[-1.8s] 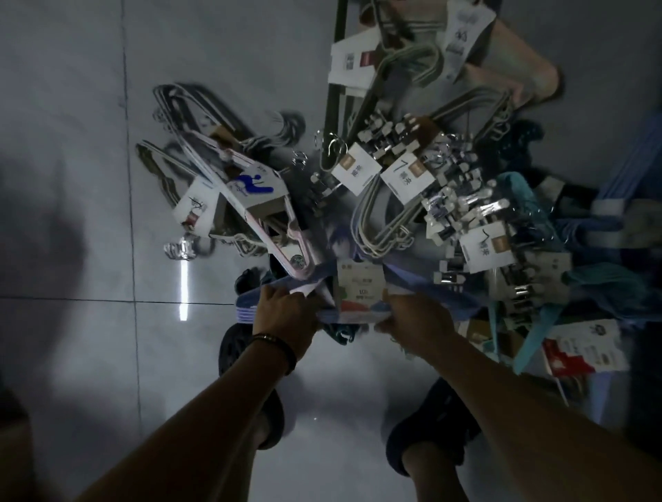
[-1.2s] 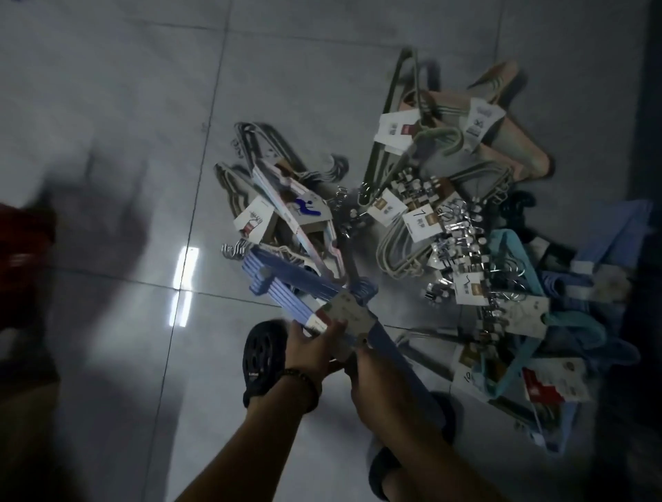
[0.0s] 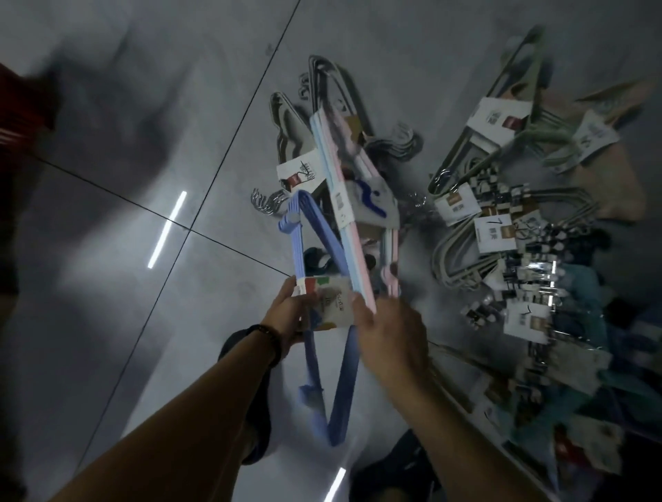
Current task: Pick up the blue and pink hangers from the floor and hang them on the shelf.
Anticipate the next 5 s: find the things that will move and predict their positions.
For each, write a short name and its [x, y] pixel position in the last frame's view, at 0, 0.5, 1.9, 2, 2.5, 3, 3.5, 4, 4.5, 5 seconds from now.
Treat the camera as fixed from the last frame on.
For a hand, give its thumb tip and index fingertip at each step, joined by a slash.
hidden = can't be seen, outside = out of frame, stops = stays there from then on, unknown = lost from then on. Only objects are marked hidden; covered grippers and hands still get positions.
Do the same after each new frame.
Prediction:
blue hanger bundle with colorful label: [326, 305] [320, 292] hidden hidden hidden hidden hidden hidden hidden hidden
pink and pastel hanger bundle: [360, 209] [348, 285] hidden hidden hidden hidden hidden hidden hidden hidden
left hand: [319, 293]/[318, 287] [370, 290]/[340, 295] unknown
right hand: [356, 294]/[365, 317] [379, 403]/[393, 376] unknown

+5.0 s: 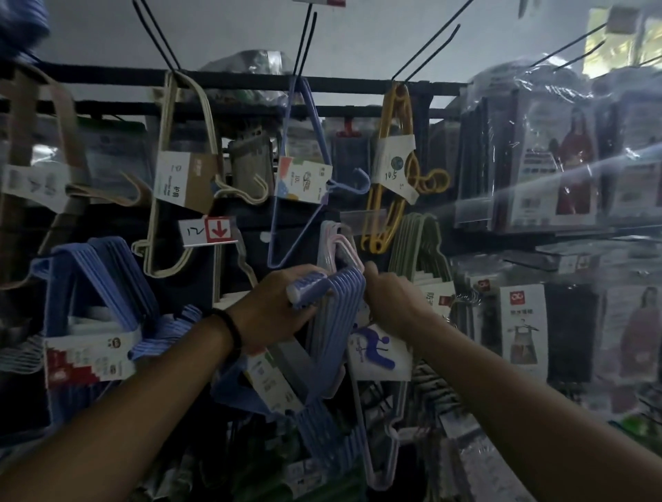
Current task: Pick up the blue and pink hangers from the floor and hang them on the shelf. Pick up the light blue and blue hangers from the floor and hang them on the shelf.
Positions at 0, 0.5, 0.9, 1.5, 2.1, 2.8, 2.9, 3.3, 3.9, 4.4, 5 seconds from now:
blue hanger bundle with colorful label: [284, 373] [292, 361] [301, 361] [283, 352] [320, 189] [331, 154] [330, 155] [310, 179] [318, 165] hidden hidden
pink and pastel hanger bundle: [374, 354] [374, 328] [375, 320] [359, 317] [323, 184] [323, 184] [323, 184] [323, 184] [323, 184] hidden hidden
left hand: [314, 304]/[331, 284] [326, 288]/[341, 264] [331, 285]/[337, 262] [296, 231]/[288, 250] [291, 82]/[274, 120] [331, 128]/[307, 71] [328, 131]/[305, 80] [296, 196]/[294, 145] [293, 180]/[282, 174] outside unknown
right hand: [366, 293]/[367, 278] [376, 276]/[377, 265] [369, 271]/[371, 261] [355, 253]/[367, 257] [320, 114]/[330, 122] [351, 86]/[360, 72] [347, 99]/[356, 79] [327, 144]/[330, 134] [297, 105]/[306, 119] outside unknown

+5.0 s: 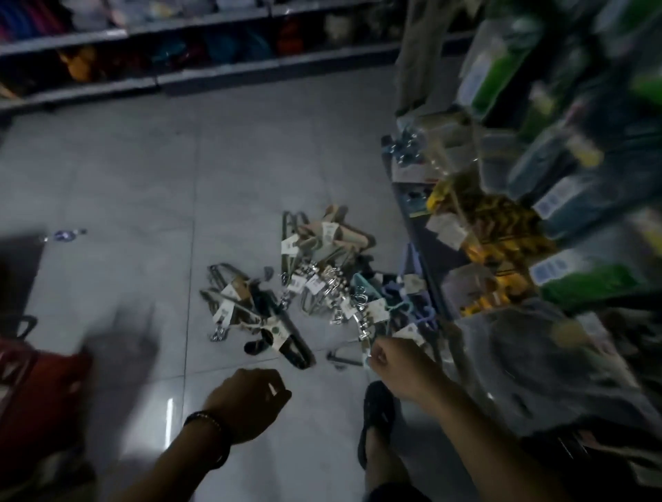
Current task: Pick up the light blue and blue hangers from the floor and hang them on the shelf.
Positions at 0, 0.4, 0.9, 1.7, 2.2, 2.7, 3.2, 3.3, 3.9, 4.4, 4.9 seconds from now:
light blue hanger bundle: [376, 309] [376, 309] [370, 309] [358, 310] [354, 338] [345, 336] stops
blue hanger bundle with red label: [410, 333] [410, 333] [410, 333] [402, 338] [401, 345] [383, 326] [365, 338] [358, 328] [354, 316] [359, 319] [363, 320]
left hand: [292, 390]/[285, 396] [335, 342]/[334, 341] [364, 332]/[365, 318] [353, 306]/[351, 309] [348, 334]/[346, 335] [350, 323]/[333, 320] [336, 318]/[335, 320] [330, 320]/[329, 326] [331, 319]/[333, 323] [337, 319]/[341, 319] [357, 344]/[348, 313]
right hand: [368, 360]/[380, 366] [373, 322]/[376, 326] [374, 319]/[382, 322] [405, 324]/[404, 326] [398, 332]/[404, 335] [384, 312]/[384, 313] [356, 314]/[363, 306] [365, 303]/[379, 296] [342, 316]/[348, 316] [354, 306]/[355, 313] [359, 311]/[366, 313]

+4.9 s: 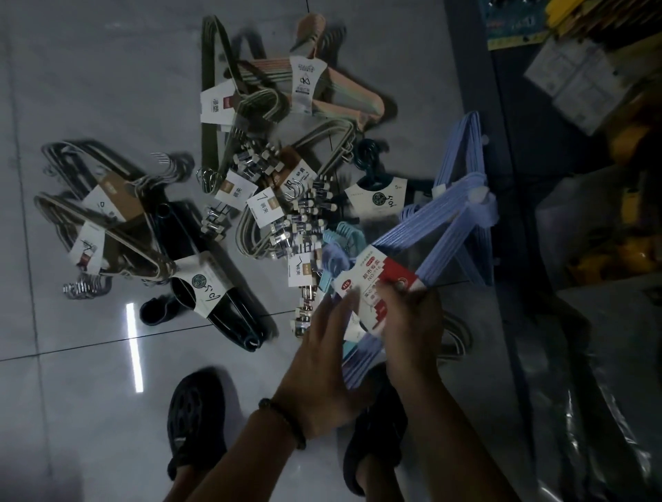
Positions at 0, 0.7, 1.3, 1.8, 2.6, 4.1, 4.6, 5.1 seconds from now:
light blue hanger bundle: [346, 316] [346, 316] [345, 319] [364, 329] hidden hidden hidden hidden
blue hanger bundle with red label: [381, 288] [360, 309] [411, 336] [457, 395] hidden hidden hidden hidden
left hand: [378, 387]/[355, 292] [335, 371]/[352, 335] [350, 303]/[326, 292] [376, 289]/[363, 262] unknown
right hand: [382, 283]/[396, 284] [359, 298]/[376, 299] [412, 320]/[431, 325] [521, 342]/[517, 383] unknown

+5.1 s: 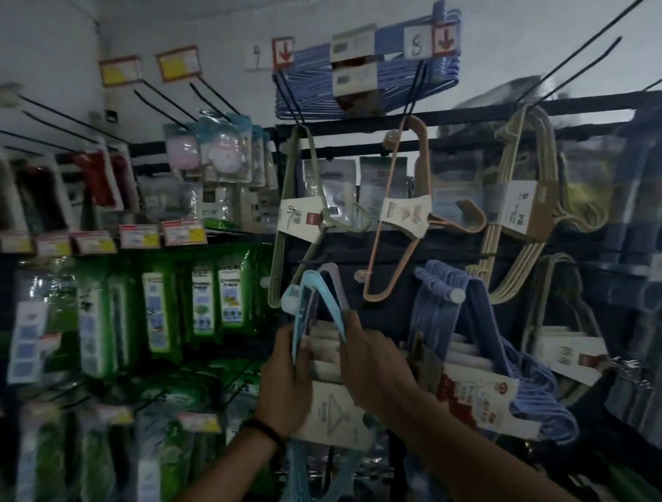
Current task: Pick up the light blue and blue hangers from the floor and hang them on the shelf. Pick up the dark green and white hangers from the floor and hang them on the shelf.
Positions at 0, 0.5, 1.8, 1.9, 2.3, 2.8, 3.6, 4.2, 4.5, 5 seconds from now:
light blue hanger bundle: [331, 409] [327, 371] hidden hidden hidden hidden hidden hidden hidden hidden
left hand: [309, 340]/[313, 326] [316, 384]/[301, 326] unknown
right hand: [340, 338]/[343, 313] [341, 312]/[342, 300] outside outside unknown

